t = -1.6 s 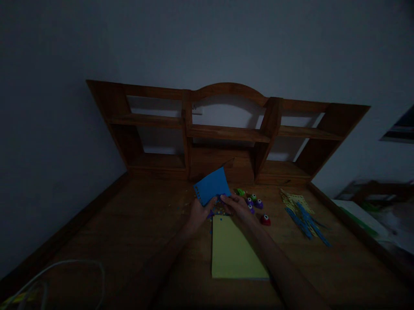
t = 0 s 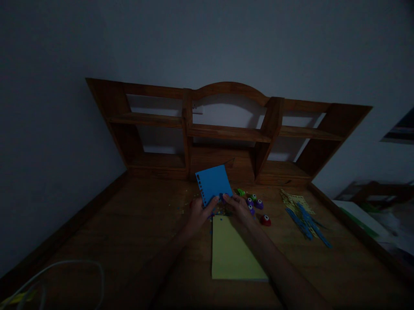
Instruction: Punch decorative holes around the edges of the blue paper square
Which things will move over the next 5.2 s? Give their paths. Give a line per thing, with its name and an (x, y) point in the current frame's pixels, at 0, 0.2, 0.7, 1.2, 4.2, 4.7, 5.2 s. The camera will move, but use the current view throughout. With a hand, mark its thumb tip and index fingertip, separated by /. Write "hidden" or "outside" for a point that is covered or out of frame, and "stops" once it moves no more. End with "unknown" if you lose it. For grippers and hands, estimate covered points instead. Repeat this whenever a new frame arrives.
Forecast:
blue paper square: (214, 184) (216, 184) (211, 187) (206, 183) hidden (184, 181) (195, 178)
purple craft punch: (222, 197) (224, 197) (220, 198) (220, 197) (230, 200) stops

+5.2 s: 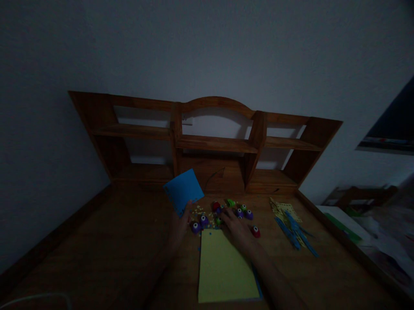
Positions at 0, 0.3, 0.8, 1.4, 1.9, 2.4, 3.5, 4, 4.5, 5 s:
blue paper square: (184, 190) (186, 192) (193, 191) (203, 195) (211, 200) (206, 198) (213, 202) stops
green craft punch: (219, 222) (223, 217) (228, 210) (229, 212) (225, 219) (227, 213) (226, 216) stops
left hand: (191, 204)/(187, 218) (196, 206)/(192, 211) (207, 202)/(205, 208) (212, 209)/(212, 216) (217, 215)/(215, 215) (212, 213)/(213, 220) (218, 215)/(216, 212) (218, 216)/(217, 215) unknown
right hand: (225, 225)/(218, 215) (226, 222)/(223, 212) (230, 209)/(226, 206) (226, 214)/(226, 205) (226, 218)/(224, 207) (229, 221)/(226, 207) (226, 223)/(224, 210) (228, 219)/(227, 210) stops

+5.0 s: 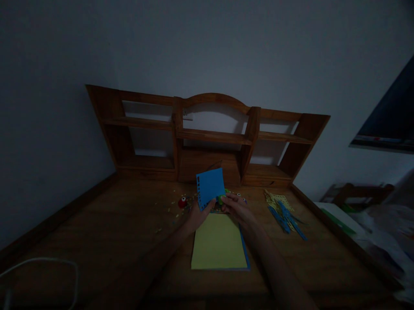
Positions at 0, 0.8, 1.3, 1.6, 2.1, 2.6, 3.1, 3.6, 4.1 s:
left hand: (213, 201)/(213, 203) (213, 200)/(213, 201) (215, 201)/(215, 204) (214, 199)/(214, 202) (212, 198)/(210, 208) (208, 194)/(207, 203) stops
right hand: (222, 200)/(221, 197) (221, 200)/(220, 200) (221, 199)/(222, 200) (220, 199)/(220, 201) (220, 199)/(221, 203) (216, 205)/(215, 200) (226, 191)/(221, 195) (227, 193)/(223, 193) (219, 204)/(220, 195)

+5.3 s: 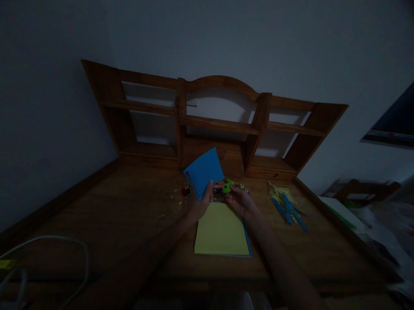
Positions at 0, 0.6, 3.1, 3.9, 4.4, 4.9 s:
blue paper square: (204, 172) (207, 174) (209, 231) stops
left hand: (211, 184)/(211, 199) (215, 186)/(212, 200) (205, 177)/(202, 174) (220, 188)/(223, 186) stops

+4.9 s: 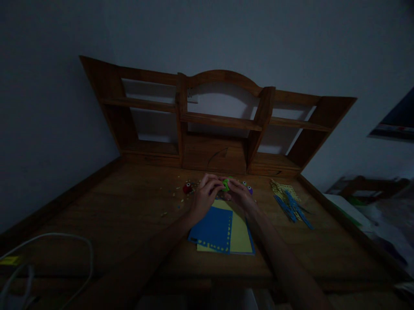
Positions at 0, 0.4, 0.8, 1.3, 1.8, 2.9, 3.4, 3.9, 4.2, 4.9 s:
green craft punch: (226, 185) (224, 186) (227, 184) (229, 182) (230, 183) (235, 192) (234, 194) (233, 193) (230, 184) (219, 193)
left hand: (221, 186)/(223, 186) (218, 183)/(219, 182) (213, 177)/(212, 178) (216, 180)/(212, 176) (218, 181)/(214, 177) (215, 180)/(207, 192) (215, 183)/(208, 198) (215, 183)/(207, 198) (217, 183)/(209, 199) (206, 226)/(200, 219)
right hand: (228, 185)/(223, 179) (227, 185)/(222, 179) (231, 182)/(225, 179) (233, 181)/(228, 178) (234, 180)/(228, 176) (240, 190)/(228, 181) (240, 192)/(227, 185) (238, 192)/(229, 186) (233, 183)/(229, 179) (223, 194)/(219, 189)

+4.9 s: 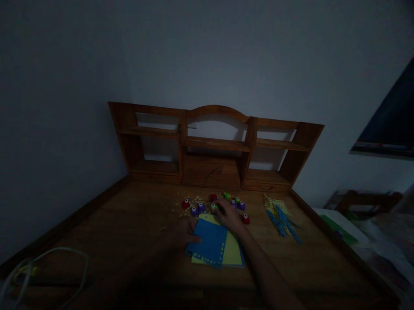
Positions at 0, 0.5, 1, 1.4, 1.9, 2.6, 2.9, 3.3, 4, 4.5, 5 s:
blue paper square: (207, 241) (196, 207) (214, 192) (209, 197) (175, 184) stops
left hand: (200, 239)/(196, 233) (189, 197)/(189, 197) (195, 188)/(201, 189) (211, 208)/(211, 220) (184, 187)/(188, 197) stops
right hand: (216, 209)/(214, 204) (217, 204)/(214, 204) (221, 199)/(219, 201) (216, 204)/(216, 206) (217, 204)/(215, 204) (221, 201)/(219, 200) stops

